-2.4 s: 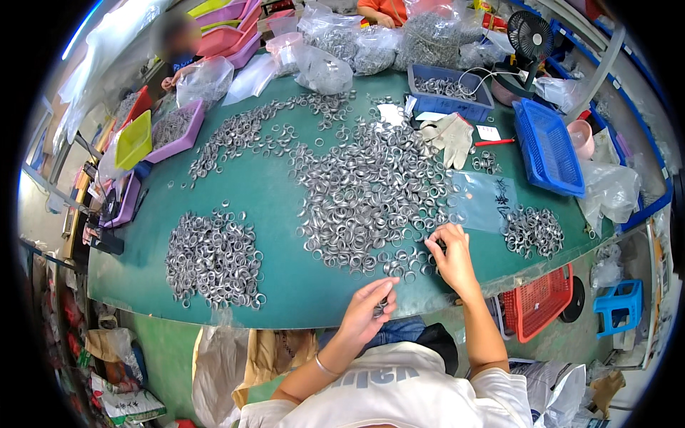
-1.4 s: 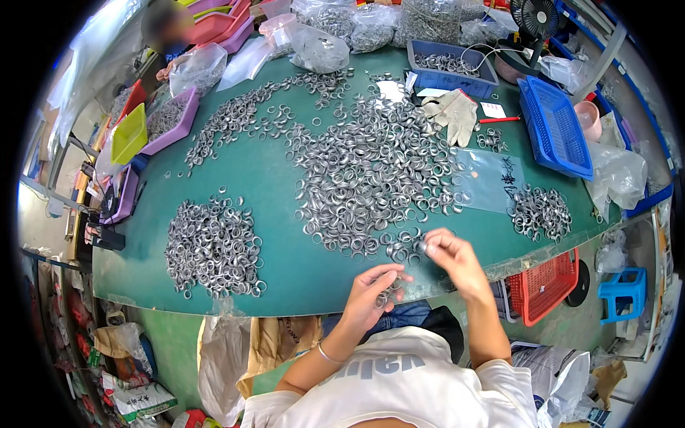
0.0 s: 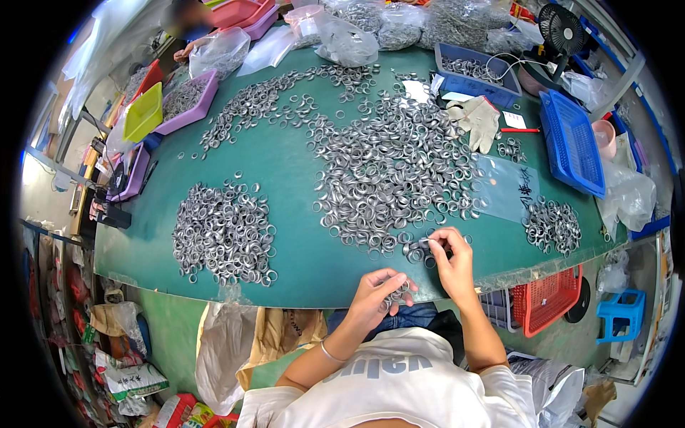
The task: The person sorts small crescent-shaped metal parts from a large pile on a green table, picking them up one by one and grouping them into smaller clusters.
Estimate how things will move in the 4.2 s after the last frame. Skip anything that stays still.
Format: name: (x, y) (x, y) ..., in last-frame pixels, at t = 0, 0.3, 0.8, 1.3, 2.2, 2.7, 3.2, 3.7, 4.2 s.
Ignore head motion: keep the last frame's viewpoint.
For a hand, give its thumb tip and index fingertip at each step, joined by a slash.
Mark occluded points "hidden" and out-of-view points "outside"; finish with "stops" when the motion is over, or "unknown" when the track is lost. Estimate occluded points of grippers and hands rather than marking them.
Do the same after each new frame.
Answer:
handful of metal rings: (396, 295) (394, 291) (314, 267) hidden hidden hidden hidden hidden hidden
left hand: (401, 277)/(407, 276) (401, 270)/(407, 266) (329, 256)/(327, 251) (287, 247)/(285, 238) (369, 277)/(383, 287) (371, 280)/(382, 274) (375, 279)/(385, 267) (378, 279)/(387, 271) (389, 283)/(388, 263)
right hand: (429, 245)/(430, 241) (413, 267)/(413, 266) (413, 227)/(416, 223) (434, 243)/(437, 242) (402, 245)/(404, 238) (397, 263)/(398, 255) (398, 252)/(402, 245) (407, 251)/(410, 243) (391, 280)/(388, 278)

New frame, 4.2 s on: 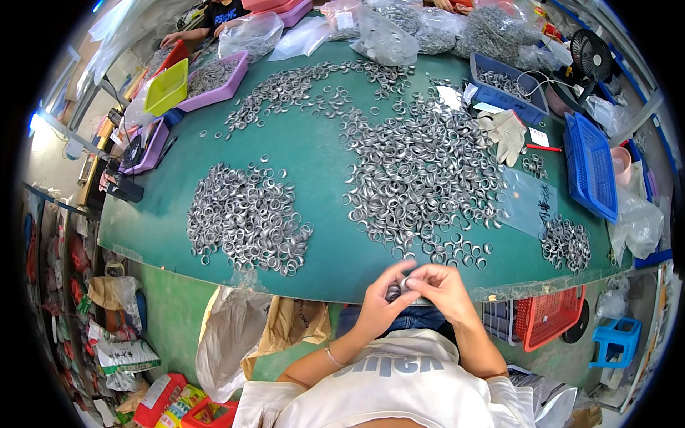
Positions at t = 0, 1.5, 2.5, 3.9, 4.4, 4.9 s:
left hand: (411, 283)/(412, 263) (395, 272)/(404, 264) (391, 276)/(399, 265) (388, 269)/(396, 267) (397, 270)/(403, 260) (390, 273)/(398, 264)
right hand: (413, 280)/(410, 278) (407, 270)/(407, 268) (410, 240)/(415, 241) (420, 222)/(420, 213) (414, 267)/(413, 268) (425, 225)/(423, 216)

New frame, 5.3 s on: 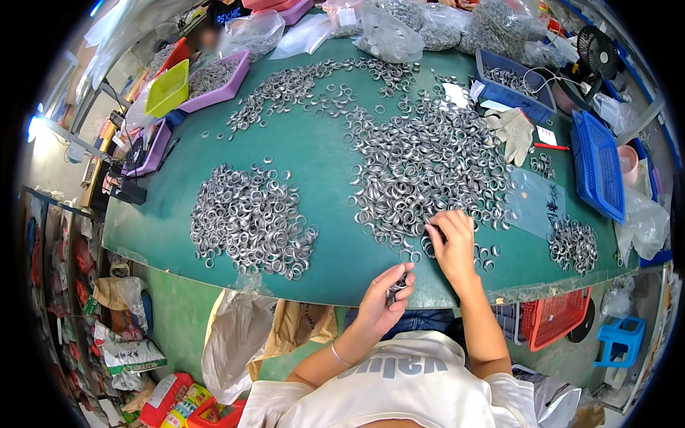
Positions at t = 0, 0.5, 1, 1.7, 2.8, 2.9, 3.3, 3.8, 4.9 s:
handful of metal rings: (395, 290) (390, 290) (389, 288) (393, 288) (400, 288) (392, 286) (274, 215) hidden hidden
left hand: (396, 270)/(409, 268) (397, 269)/(403, 263) (397, 271)/(399, 261) (397, 273)/(405, 263) (399, 264)/(408, 268) (389, 261)/(398, 265) (289, 203)/(291, 208) (265, 180)/(261, 178) (415, 220)/(400, 191)
right hand: (430, 228)/(432, 223) (414, 246)/(419, 239) (427, 234)/(430, 232) (427, 226)/(426, 217) (425, 237)/(428, 232) (427, 240)/(429, 235) (435, 245)/(439, 242) (430, 245)/(434, 243) (437, 257)/(437, 247)

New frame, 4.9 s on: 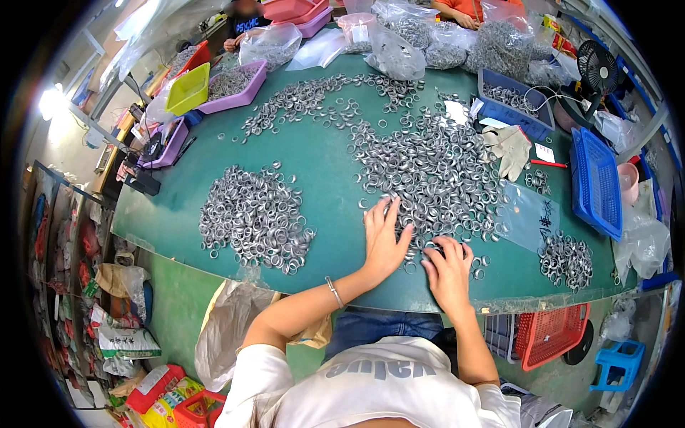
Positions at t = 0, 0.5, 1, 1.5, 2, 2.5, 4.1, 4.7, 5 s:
left hand: (409, 227)/(396, 199) (438, 224)/(433, 194) (418, 284)/(430, 280) (417, 284)/(427, 274) (416, 292)/(426, 279) (410, 290)/(424, 283) (420, 288)/(431, 285) (418, 291)/(428, 282) (418, 284)/(429, 282)
right hand: (428, 264)/(429, 254) (461, 249)/(461, 244) (437, 281)/(432, 275) (432, 282)/(431, 281) (448, 259)/(447, 252) (439, 273)/(443, 264) (453, 269)/(455, 269) (456, 257)/(459, 259) (432, 286)/(432, 284)

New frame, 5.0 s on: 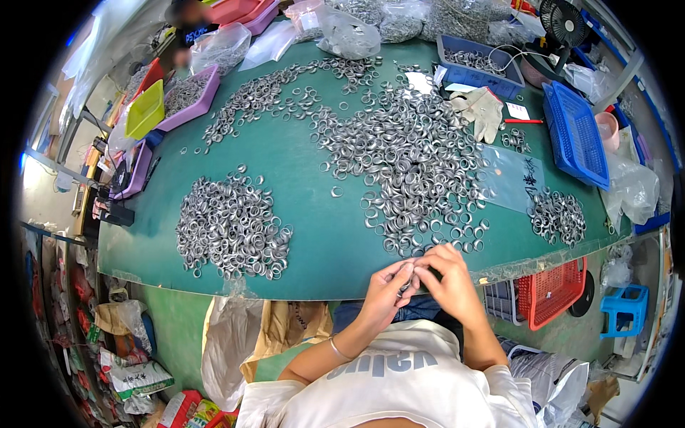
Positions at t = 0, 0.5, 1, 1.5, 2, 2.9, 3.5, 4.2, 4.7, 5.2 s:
handful of metal rings: (404, 287) (402, 288) (399, 280) (400, 273) (400, 285) (397, 283) (400, 283) (401, 279) (395, 285) (388, 283)
left hand: (407, 266)/(419, 262) (409, 277)/(418, 260) (402, 262)/(409, 261) (414, 267)/(419, 256) (410, 271)/(415, 263) (399, 259)/(413, 262) (399, 264)/(416, 264) (394, 262)/(408, 256) (398, 261)/(409, 256) (395, 260)/(403, 250)
right hand: (422, 266)/(422, 263) (440, 239)/(442, 239) (445, 223)/(447, 215) (420, 267)/(417, 262) (438, 227)/(440, 223) (423, 241)/(421, 240) (414, 263)/(412, 260) (433, 234)/(433, 227) (417, 204)/(425, 198) (425, 238)/(413, 238)

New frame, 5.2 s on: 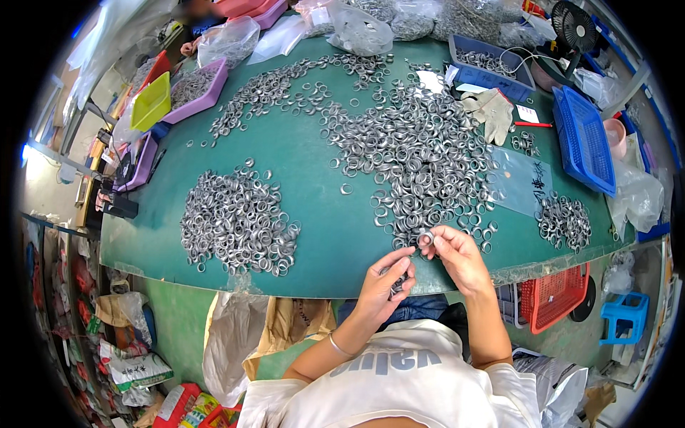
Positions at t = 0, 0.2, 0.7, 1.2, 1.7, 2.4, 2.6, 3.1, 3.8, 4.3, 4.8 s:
silver metal ring: (425, 239) (446, 237) (554, 220) hidden hidden hidden hidden hidden hidden hidden hidden
silver metal ring: hidden hidden hidden hidden hidden hidden hidden hidden (444, 210) (432, 250) (409, 264)
left hand: (405, 259)/(413, 249) (405, 262)/(412, 252) (406, 264)/(413, 257) (406, 268)/(413, 262) (418, 265)/(424, 255) (411, 259)/(421, 251) (420, 262)/(425, 248) (406, 266)/(416, 253) (405, 259)/(415, 254) (405, 264)/(416, 254) (395, 255)/(411, 249)
right hand: (436, 238)/(424, 238) (455, 237)/(446, 236) (546, 223)/(551, 219) (459, 227)/(465, 217) (429, 262)/(430, 260) (445, 236)/(443, 236) (425, 256)/(423, 251) (441, 219)/(444, 211) (440, 220)/(444, 212) (438, 246)/(432, 244) (412, 273)/(412, 263)

